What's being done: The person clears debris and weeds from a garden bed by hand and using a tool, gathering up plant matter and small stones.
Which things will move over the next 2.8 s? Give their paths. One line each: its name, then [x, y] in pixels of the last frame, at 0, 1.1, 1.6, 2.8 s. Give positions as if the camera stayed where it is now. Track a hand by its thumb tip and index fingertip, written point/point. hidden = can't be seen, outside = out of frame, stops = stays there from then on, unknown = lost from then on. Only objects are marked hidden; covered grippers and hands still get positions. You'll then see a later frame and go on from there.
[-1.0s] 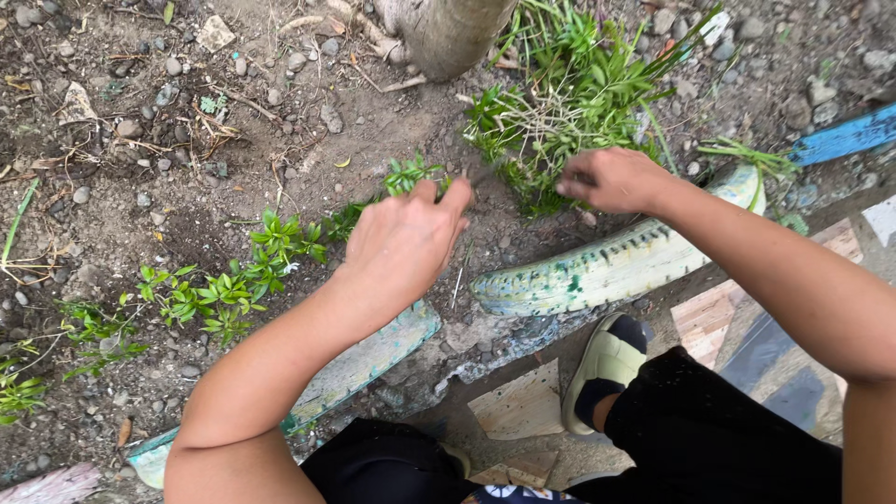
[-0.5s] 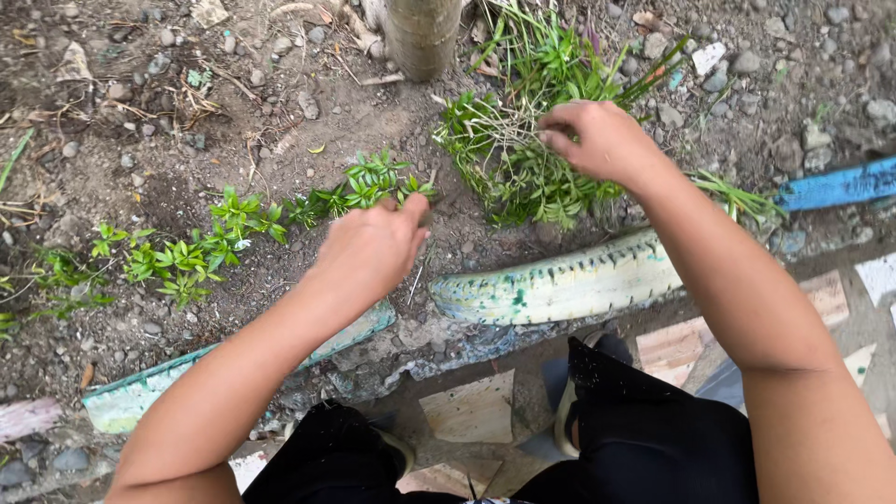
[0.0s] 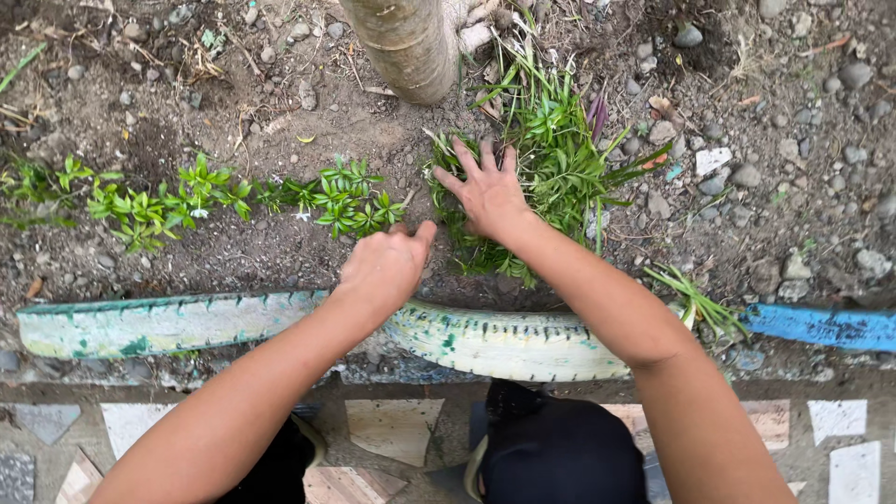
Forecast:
small knife: [405, 206] hidden [482, 207] hidden
bunch of leafy green cuttings: [532, 175] [590, 167] [719, 160] [679, 162]
left hand: [412, 250]/[418, 238] [419, 213]/[422, 215] [460, 246]/[461, 211] [538, 215]/[538, 220]
right hand: [465, 239]/[435, 172] [614, 183]/[585, 123] [724, 142]/[695, 108] [741, 144]/[734, 148]

